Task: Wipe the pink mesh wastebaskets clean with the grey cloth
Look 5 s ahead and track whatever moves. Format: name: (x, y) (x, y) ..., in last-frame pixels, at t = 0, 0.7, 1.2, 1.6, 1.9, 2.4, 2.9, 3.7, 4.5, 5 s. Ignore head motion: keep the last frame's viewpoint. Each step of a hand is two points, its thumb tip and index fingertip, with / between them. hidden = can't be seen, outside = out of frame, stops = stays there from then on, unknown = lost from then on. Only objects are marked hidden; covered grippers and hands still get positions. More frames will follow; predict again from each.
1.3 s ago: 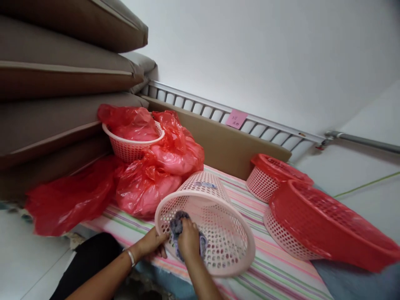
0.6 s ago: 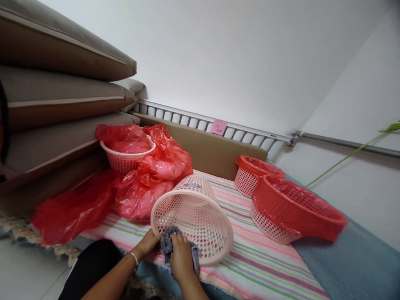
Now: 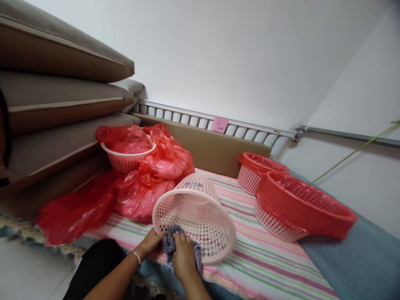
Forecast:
pink mesh wastebasket: (194, 217) (206, 219) (201, 218) stops
grey cloth: (178, 244) (195, 252) (194, 252) (194, 253) (193, 251) (195, 219) (195, 215) (186, 252) (194, 216) (186, 240)
left hand: (169, 229)/(168, 233) (180, 234)/(180, 239) (175, 230)/(173, 242) (174, 230)/(172, 242) (174, 230)/(171, 246) (173, 229)/(170, 249) (173, 230)/(171, 246) (174, 231)/(171, 248) (173, 231)/(171, 244) (173, 232)/(171, 243)
right hand: (180, 251)/(172, 236) (201, 257)/(191, 241) (198, 253)/(189, 241) (198, 252)/(189, 241) (197, 247)/(189, 238) (194, 214)/(190, 208) (194, 208)/(191, 202) (189, 252)/(180, 247) (194, 213)/(191, 207) (191, 239)/(183, 231)

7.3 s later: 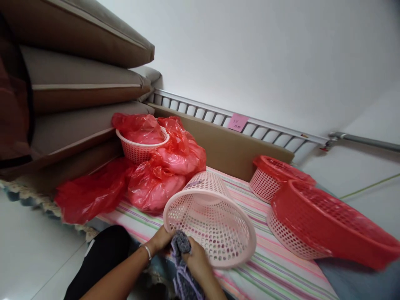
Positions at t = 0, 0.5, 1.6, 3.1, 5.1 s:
grey cloth: (182, 262) (196, 250) (198, 211) (192, 212) outside
left hand: (181, 229)/(180, 230) (178, 226)/(175, 235) (176, 224)/(172, 235) (175, 224)/(171, 238) (173, 226)/(167, 218)
right hand: (186, 254)/(181, 239) (202, 244)/(199, 229) (197, 201)/(195, 193) (192, 206)/(189, 200) outside

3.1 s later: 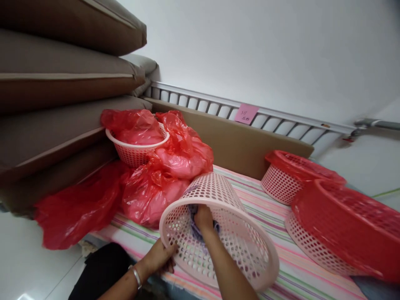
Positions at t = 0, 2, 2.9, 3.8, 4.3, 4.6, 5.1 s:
pink mesh wastebasket: (217, 230) (220, 238) (239, 258) outside outside outside outside
grey cloth: (199, 222) outside hidden outside outside outside outside
left hand: (180, 241)/(176, 257) (178, 247)/(170, 234) (254, 280)/(232, 239) unknown
right hand: (199, 215)/(195, 207) outside unknown

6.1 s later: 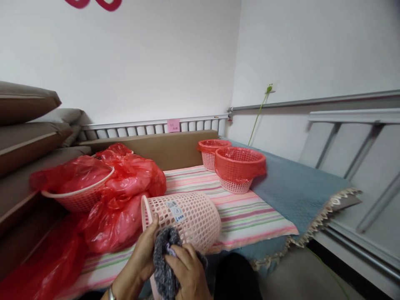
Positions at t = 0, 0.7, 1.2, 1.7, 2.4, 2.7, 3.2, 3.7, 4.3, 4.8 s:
pink mesh wastebasket: (181, 227) (178, 233) (178, 233) (178, 233) (178, 236) (179, 238) (177, 228) (179, 226) (180, 237) (183, 233)
grey cloth: (169, 259) (215, 225) (206, 222) (211, 220) (175, 244) (168, 214) (172, 221) (174, 250) (196, 223) (213, 215)
left hand: (162, 215)/(173, 215) (176, 247)/(176, 220) unknown
right hand: (174, 273)/(162, 260) (217, 216)/(218, 206) (212, 223)/(206, 206) (218, 212)/(213, 199) (181, 255)/(165, 250) (170, 208)/(164, 209) (168, 224)/(164, 223) (170, 259)/(163, 247) (211, 223)/(205, 204) (219, 220)/(214, 205)

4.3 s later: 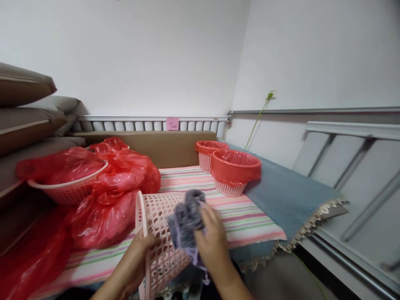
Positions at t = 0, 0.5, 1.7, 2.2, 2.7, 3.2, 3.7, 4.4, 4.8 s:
grey cloth: (188, 223) (206, 216) (194, 212) (163, 221) (210, 212) (167, 232) (215, 213) (184, 220) (193, 213)
left hand: (164, 239)/(168, 220) (166, 252)/(169, 227) (165, 268)/(168, 237) unknown
right hand: (203, 223)/(198, 204) (211, 221)/(207, 206) (202, 220)/(187, 213) (168, 220)/(158, 216) (219, 216)/(206, 206) (180, 237)/(162, 227) (223, 218)/(211, 206) (197, 228)/(182, 220) (200, 224)/(186, 211)

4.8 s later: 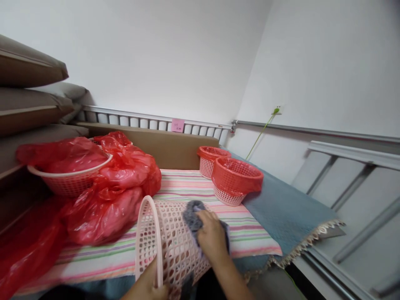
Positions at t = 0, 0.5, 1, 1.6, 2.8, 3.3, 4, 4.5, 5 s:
pink mesh wastebasket: (176, 242) (179, 243) (179, 243) (182, 244) hidden (181, 233) (181, 241) (185, 236) (180, 242)
grey cloth: (199, 220) (218, 227) (216, 227) (197, 223) (217, 224) (171, 232) (217, 229) (170, 238) (216, 227)
left hand: (176, 283)/(182, 252) (177, 287)/(179, 245) (179, 266)/(176, 227) (179, 265)/(176, 238) unknown
right hand: (205, 232)/(192, 216) (222, 228)/(213, 214) (221, 234)/(212, 218) (206, 238)/(194, 222) (222, 226)/(216, 212) (183, 248)/(170, 229) (222, 233)/(215, 219) (176, 260)/(163, 226) (218, 232)/(213, 213)

